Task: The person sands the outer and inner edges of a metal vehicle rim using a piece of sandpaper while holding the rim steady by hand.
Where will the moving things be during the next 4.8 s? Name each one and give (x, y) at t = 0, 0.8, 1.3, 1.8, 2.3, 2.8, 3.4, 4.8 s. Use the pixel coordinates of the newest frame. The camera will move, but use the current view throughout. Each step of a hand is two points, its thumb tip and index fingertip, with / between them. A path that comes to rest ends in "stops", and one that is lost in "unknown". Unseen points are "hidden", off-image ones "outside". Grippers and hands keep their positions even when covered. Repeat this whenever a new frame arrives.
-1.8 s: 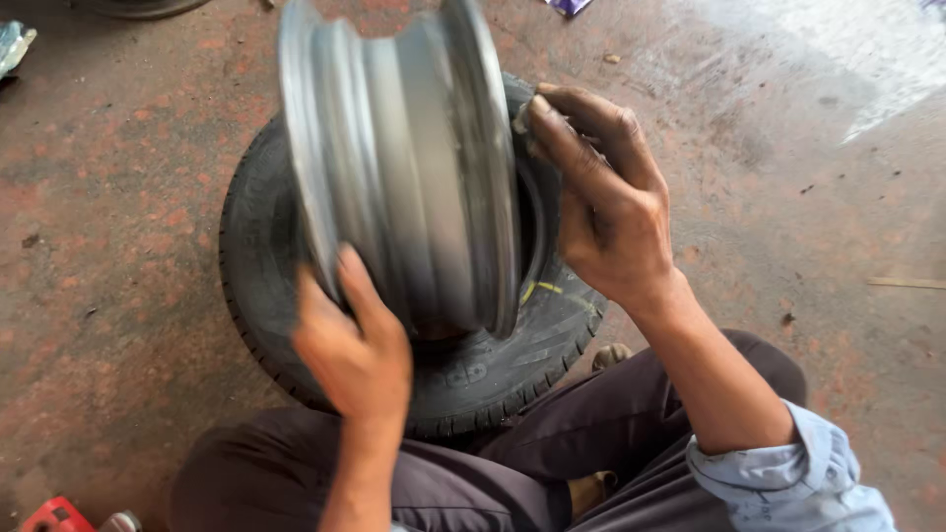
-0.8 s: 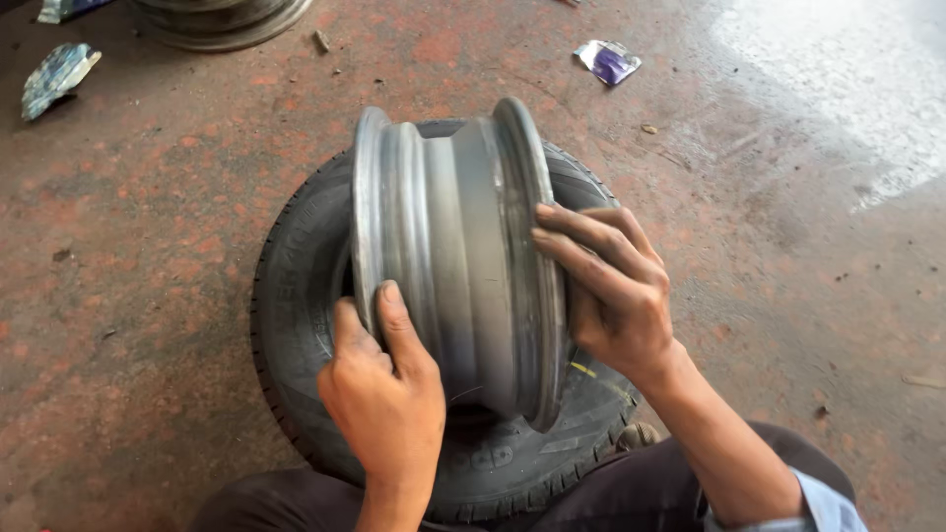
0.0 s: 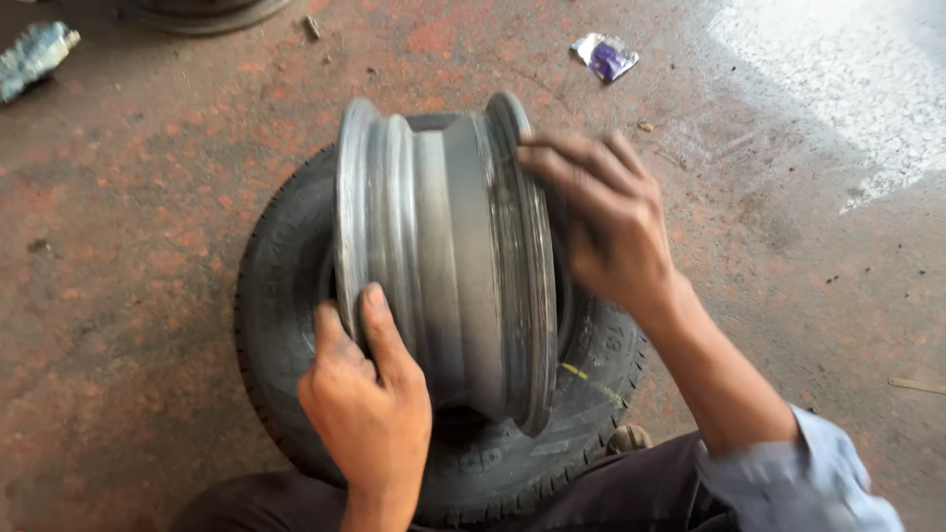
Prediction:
silver metal wheel rim: (446, 263) (452, 275) (452, 276) (453, 274) (450, 278) (444, 273) (449, 292) (440, 274)
folded reddish-brown sandpaper: (523, 145) (523, 178) (514, 149) (526, 174) (531, 263) (517, 222) (517, 190) (500, 189)
left hand: (377, 291)/(374, 338) (383, 294)/(378, 338) (383, 294)/(378, 339) (383, 293)/(381, 337) (375, 297)/(371, 338) (372, 299)/(371, 342) (380, 316)/(375, 358) (377, 323)/(389, 345)
right hand: (580, 203)/(531, 177) (587, 217)/(529, 203) (576, 208)/(523, 181) (573, 218)/(530, 205) (555, 274)/(521, 259) (559, 272)/(527, 260) (539, 223)/(526, 212) (507, 256)/(504, 234)

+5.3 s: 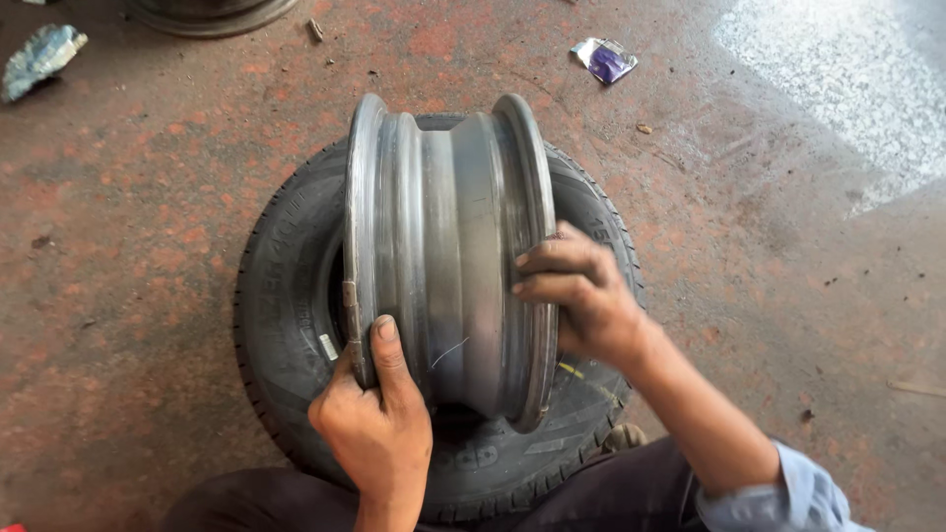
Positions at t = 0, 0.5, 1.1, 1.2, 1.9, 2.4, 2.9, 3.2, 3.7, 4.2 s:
silver metal wheel rim: (449, 263) (448, 251) (449, 270) (447, 262) (455, 254) (458, 253) (465, 260) (481, 225) (466, 256) (468, 249)
folded reddish-brown sandpaper: (522, 273) (635, 311) (554, 320) (556, 257) (534, 190) (531, 163) (563, 62) (646, 297) (558, 337) (548, 219)
left hand: (386, 318)/(397, 353) (385, 311)/(370, 299) (435, 254)/(400, 200) (433, 254)/(398, 200) (430, 260)/(400, 216) (434, 269)/(405, 220) (431, 287)/(390, 240) (426, 349)/(408, 342) (408, 272)/(395, 294) (411, 281)/(390, 294)
right hand: (517, 281)/(522, 271) (639, 344)/(635, 272) (565, 277)/(571, 268) (558, 234)/(568, 227) (539, 191)/(550, 184) (517, 150)/(535, 147) (530, 44)/(537, 42) (663, 240)/(651, 232) (546, 287)/(560, 277) (522, 175)/(555, 167)

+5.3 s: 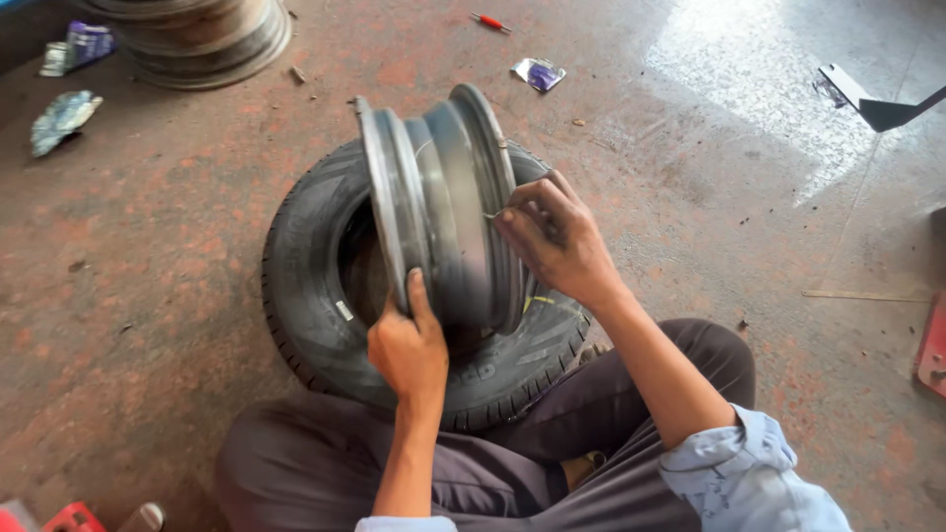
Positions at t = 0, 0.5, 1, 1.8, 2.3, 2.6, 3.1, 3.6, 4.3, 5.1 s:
silver metal wheel rim: (445, 216) (440, 203) (443, 200) (443, 201) (450, 202) (444, 188) (451, 196) (449, 189) stops
folded reddish-brown sandpaper: (511, 236) (501, 232) (500, 174) (499, 313) (546, 204) (501, 204) (504, 135) (502, 119) (518, 179) (513, 183)
left hand: (416, 272)/(410, 279) (414, 279)/(416, 294) (418, 302)/(418, 317) (420, 313)/(416, 314) (410, 163)/(408, 200) (407, 176)/(403, 216) (408, 190)/(407, 235) (406, 192)/(407, 235) (412, 276)/(411, 289) (402, 211)/(404, 242)
right hand: (508, 216)/(517, 204) (491, 212)/(506, 198) (489, 163)/(498, 153) (496, 298)/(503, 290) (542, 157)/(539, 164) (492, 186)/(504, 176) (498, 125)/(510, 117) (486, 94)/(500, 96) (503, 167)/(513, 162) (494, 172)/(507, 166)

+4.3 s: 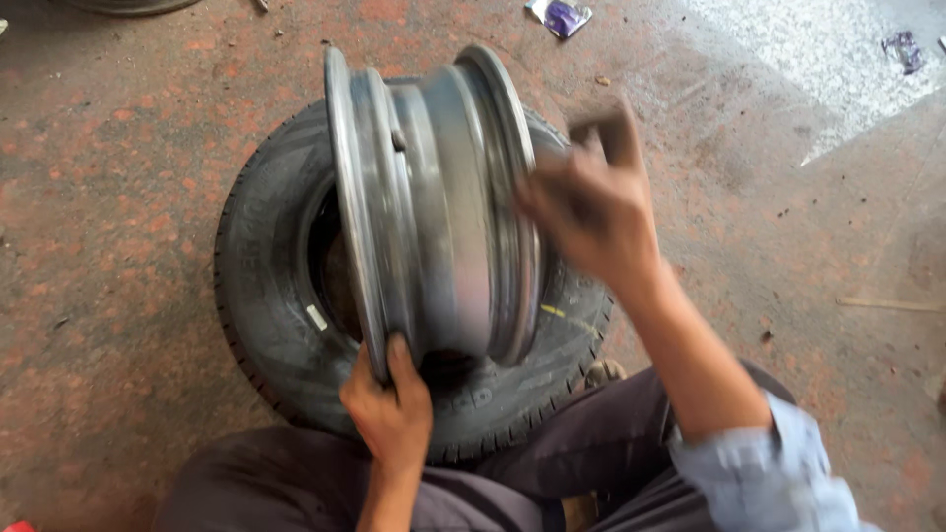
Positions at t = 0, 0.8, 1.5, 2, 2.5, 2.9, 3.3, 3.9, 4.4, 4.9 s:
silver metal wheel rim: (433, 210) (439, 212) (438, 224) (434, 217) (440, 212) (443, 206) (438, 208) (442, 206) (445, 212) (446, 233)
folded reddish-brown sandpaper: (535, 207) (528, 212) (569, 90) (533, 282) (508, 84) (530, 138) (518, 182) (520, 183) (509, 125) (495, 115)
left hand: (400, 328)/(400, 332) (384, 249)/(388, 278) (384, 256)/(386, 269) (402, 250)/(402, 262) (411, 262)/(392, 257) (409, 274)/(398, 271) (408, 275)/(392, 269) (410, 277)/(407, 287) (403, 286)/(394, 285) (407, 287)/(391, 285)
right hand: (515, 189)/(529, 184) (504, 196)/(521, 188) (579, 14)/(568, 17) (531, 250)/(554, 253) (469, 46)/(490, 23) (511, 95)/(545, 92) (508, 155)/(522, 138) (508, 151)/(523, 137) (492, 88)/(518, 72) (465, 80)/(482, 64)

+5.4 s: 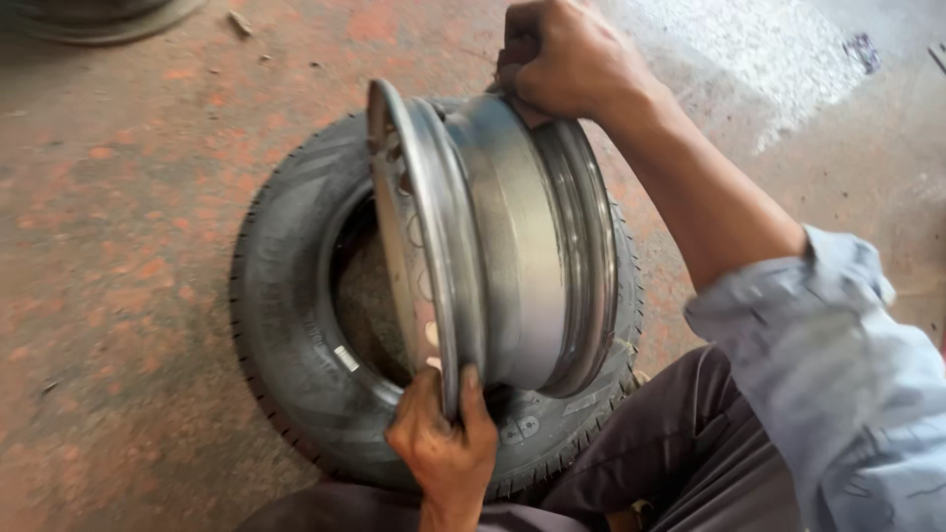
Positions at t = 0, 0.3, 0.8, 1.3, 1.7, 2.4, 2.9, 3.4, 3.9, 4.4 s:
silver metal wheel rim: (492, 244) (493, 232) (503, 234) (500, 229) (494, 218) (501, 230) (498, 234) (507, 224) (491, 240) (488, 231)
folded reddish-brown sandpaper: (522, 98) (548, 208) (571, 167) (568, 153) (565, 242) (512, 85) (511, 102) (582, 282) (552, 235) (544, 220)
left hand: (466, 351)/(458, 360) (461, 278)/(450, 326) (473, 278)/(455, 295) (476, 304)/(455, 305) (480, 305)/(464, 313) (485, 319)/(467, 334) (484, 317)/(469, 330) (485, 329)/(472, 346) (462, 273)/(451, 332) (454, 280)/(409, 282)
right hand: (499, 75)/(513, 37) (539, 188)/(561, 141) (576, 120)/(581, 103) (570, 111)/(563, 88) (550, 282)/(565, 228) (505, 86)/(530, 84) (505, 114)/(529, 96) (567, 332)/(598, 271) (525, 344)/(571, 271) (508, 312)/(561, 225)

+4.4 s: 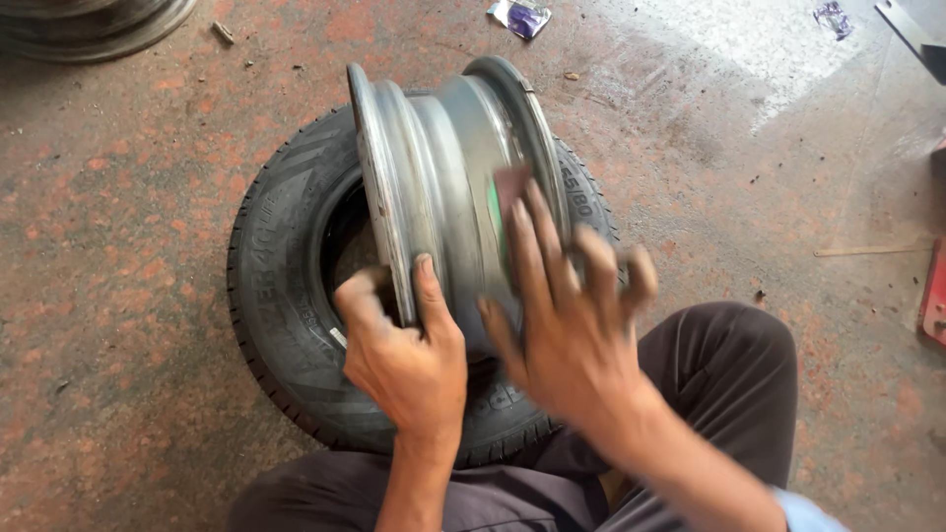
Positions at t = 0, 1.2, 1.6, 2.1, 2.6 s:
silver metal wheel rim: (458, 210) (453, 229) (452, 216) (456, 224) (462, 231)
folded reddish-brown sandpaper: (510, 195) (500, 186) (494, 203) (478, 128) (477, 73)
left hand: (426, 257)/(388, 264) (517, 199)/(492, 228) (519, 216)/(490, 250) (497, 135)/(469, 179) (482, 90)/(458, 130)
right hand: (483, 287)/(525, 199) (541, 189)/(523, 188) (541, 191)/(528, 183) (542, 197)/(523, 189) (542, 202)/(526, 195)

